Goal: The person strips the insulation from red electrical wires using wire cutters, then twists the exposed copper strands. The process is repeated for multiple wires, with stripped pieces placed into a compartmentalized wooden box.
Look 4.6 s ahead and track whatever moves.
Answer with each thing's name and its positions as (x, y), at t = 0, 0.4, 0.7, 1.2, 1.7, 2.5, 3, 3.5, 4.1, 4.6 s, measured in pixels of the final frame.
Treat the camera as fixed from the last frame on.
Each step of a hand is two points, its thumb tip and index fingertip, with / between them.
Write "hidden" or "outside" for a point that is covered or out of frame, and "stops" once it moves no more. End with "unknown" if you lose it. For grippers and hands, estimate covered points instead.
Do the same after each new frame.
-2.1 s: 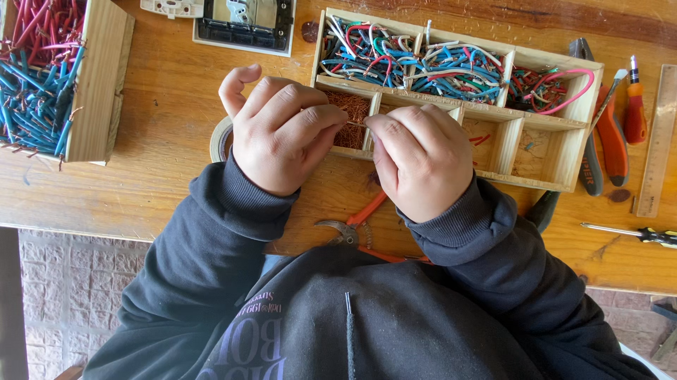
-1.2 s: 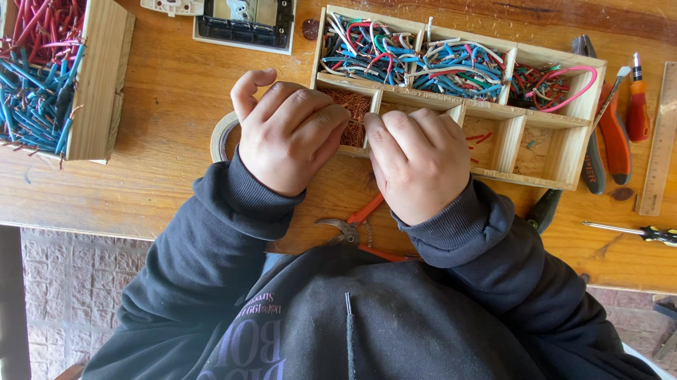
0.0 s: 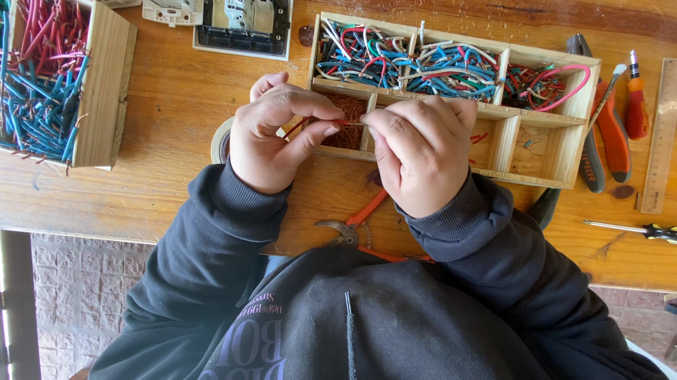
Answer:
metal tweezers: hidden hidden hidden hidden hidden (355, 132) (346, 129) (345, 130) (341, 129) (349, 121)
short red wire piece: (336, 123) (333, 123) (333, 125) (336, 129) (335, 129) (332, 128) (320, 118) (322, 119) (320, 118) (317, 110)
left hand: (338, 125)/(335, 120) (339, 124)/(338, 123) (342, 123)/(336, 124) (345, 129)/(335, 132) (344, 129)/(329, 127) (335, 129)/(329, 127) (327, 115)/(323, 115) (324, 116)/(322, 116) (327, 115)/(323, 117) (322, 111)/(318, 111)
right hand: (379, 123)/(365, 120) (381, 122)/(367, 122) (378, 122)/(366, 124) (378, 127)/(362, 129) (368, 123)/(361, 130) (369, 132)/(364, 130) (361, 133)/(356, 128) (363, 137)/(354, 128) (369, 136)/(345, 119) (378, 123)/(350, 110)

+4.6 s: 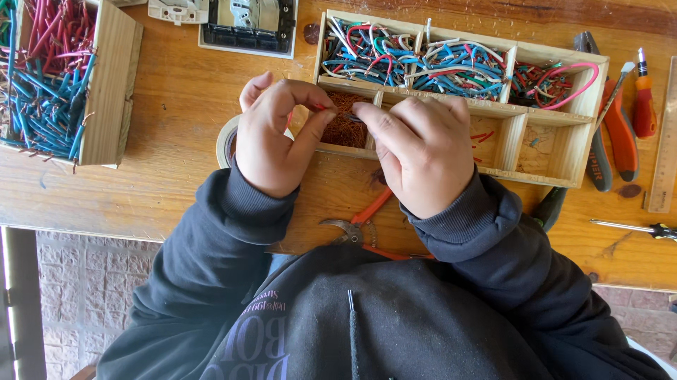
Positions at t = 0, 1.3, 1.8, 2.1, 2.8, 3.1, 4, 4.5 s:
metal tweezers: (354, 119) (338, 176) (356, 125) (354, 122) (357, 119) (365, 123) (332, 193) (344, 189)
short red wire piece: (323, 108) (327, 107) (333, 113) (332, 110) (324, 100) (301, 84) (308, 95) (287, 117)
left hand: (328, 110)/(324, 109) (321, 99)/(324, 94) (328, 110)/(328, 101) (323, 104)/(321, 96) (318, 97)/(316, 90) (295, 82)/(292, 71) (306, 94)/(307, 81) (290, 126)/(285, 96)
right hand: (384, 121)/(356, 108) (346, 177)/(351, 173) (374, 130)/(371, 124) (374, 126)/(371, 121) (375, 120)/(371, 115) (382, 124)/(378, 123) (344, 196)/(343, 195) (379, 271)/(371, 186)

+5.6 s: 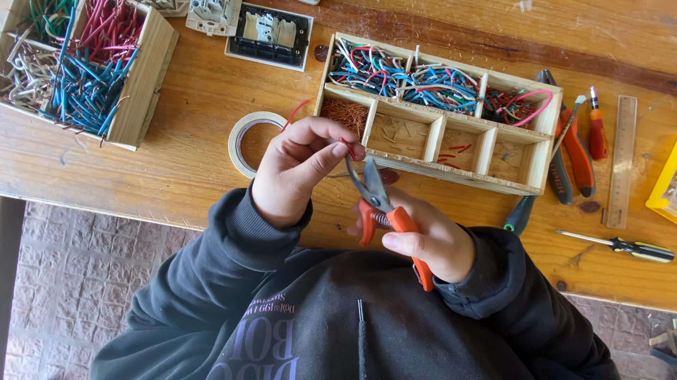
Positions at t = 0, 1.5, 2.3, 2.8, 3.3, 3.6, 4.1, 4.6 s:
orange-handled cutters: (386, 209) (379, 194) stops
right hand: (387, 244)/(354, 200) (371, 216)/(356, 209) (369, 215)/(360, 215) (370, 215)/(362, 218) (370, 214)/(363, 214) stops

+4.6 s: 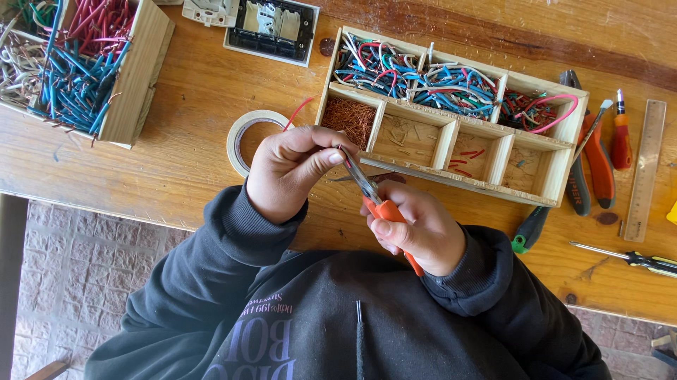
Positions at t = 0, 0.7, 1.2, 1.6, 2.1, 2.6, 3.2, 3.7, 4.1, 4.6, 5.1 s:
orange-handled cutters: (381, 205) (381, 207) (360, 211) (376, 221) (376, 221) (376, 221) (376, 221) (376, 221) (376, 221) (376, 221) (365, 210)
short red wire piece: (345, 157) (347, 158) (328, 130) (354, 148) (394, 178) (419, 184) (433, 200) (475, 152) (464, 148) hidden hidden
longer red wire with bare copper tip: (297, 110) (297, 110) (297, 110) (297, 110) (297, 110) (297, 110) (297, 110) (297, 110) (297, 110) (295, 109) (275, 111)
left hand: (349, 150)/(356, 147) (346, 151)/(351, 146) (327, 124)/(334, 116) (352, 143)/(360, 131) (382, 171)/(396, 164) (405, 180)/(418, 174) (427, 199)/(438, 194) (377, 171)/(398, 167) (272, 135)/(277, 121) (277, 127)/(273, 127) (260, 135)/(261, 108)
right hand: (374, 224)/(367, 218) (373, 224)/(360, 234) (357, 229)/(370, 192) (372, 200)/(381, 169) (403, 182)/(405, 182) (429, 183)/(437, 185) (442, 194)/(449, 200) (488, 154)/(489, 161) (479, 147)/(475, 145) (367, 210)/(369, 205) (371, 255)/(378, 190)

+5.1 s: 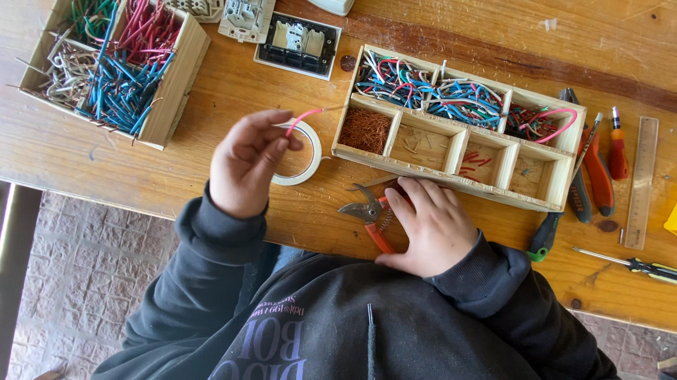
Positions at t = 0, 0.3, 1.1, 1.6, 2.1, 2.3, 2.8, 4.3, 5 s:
orange-handled cutters: (379, 214) (384, 220) (412, 215) (407, 218) (403, 214) (401, 215) (401, 221) (407, 211) (414, 228)
longer red wire with bare copper tip: (303, 117) (328, 144) (372, 172) (381, 178) (383, 171) (387, 170) (387, 188) (398, 183) (393, 210)
left hand: (287, 139)/(289, 115) (331, 166)/(340, 162) (349, 185)/(358, 180) (356, 190)/(372, 180) (374, 182)/(368, 180) (371, 182)/(367, 183) (371, 192)/(367, 195) (376, 193)/(370, 190) (379, 218)/(378, 236)
right hand: (383, 259)/(390, 195) (401, 262)/(408, 205) (413, 257)/(389, 210) (405, 251)/(391, 218) (403, 251)/(393, 221) (402, 244)/(398, 213) (407, 243)/(402, 209) (405, 226)/(416, 202) (412, 238)/(416, 209)

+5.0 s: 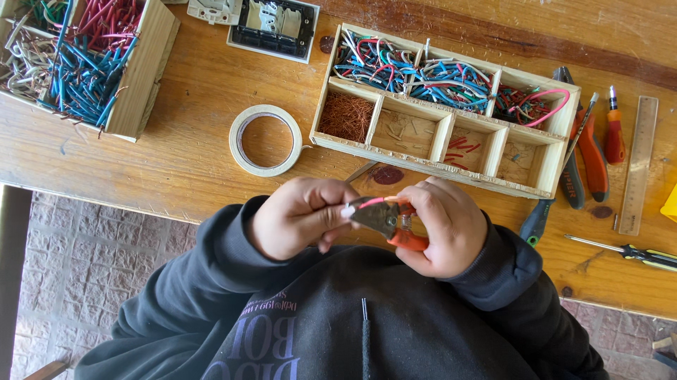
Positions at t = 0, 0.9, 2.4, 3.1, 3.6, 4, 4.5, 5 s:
orange-handled cutters: (395, 220) (395, 217) (387, 207) (378, 215) stops
longer red wire with bare copper tip: (370, 202) (362, 200) (350, 179) (329, 137) (357, 138) (343, 123) (342, 123) (350, 107)
left hand: (356, 210)/(356, 228) (362, 213)/(353, 192) (338, 191)/(345, 197) (316, 145)/(327, 147) (347, 146)/(361, 156) (364, 136)/(349, 133) (363, 129)/(342, 130) (348, 115)/(341, 115)
right hand: (394, 229)/(397, 199) (398, 230)/(400, 197) (392, 229)/(393, 183) (366, 180)/(359, 161) (363, 132)/(355, 137) (364, 108)/(359, 111) (362, 107)/(358, 103) (362, 100)/(358, 98)

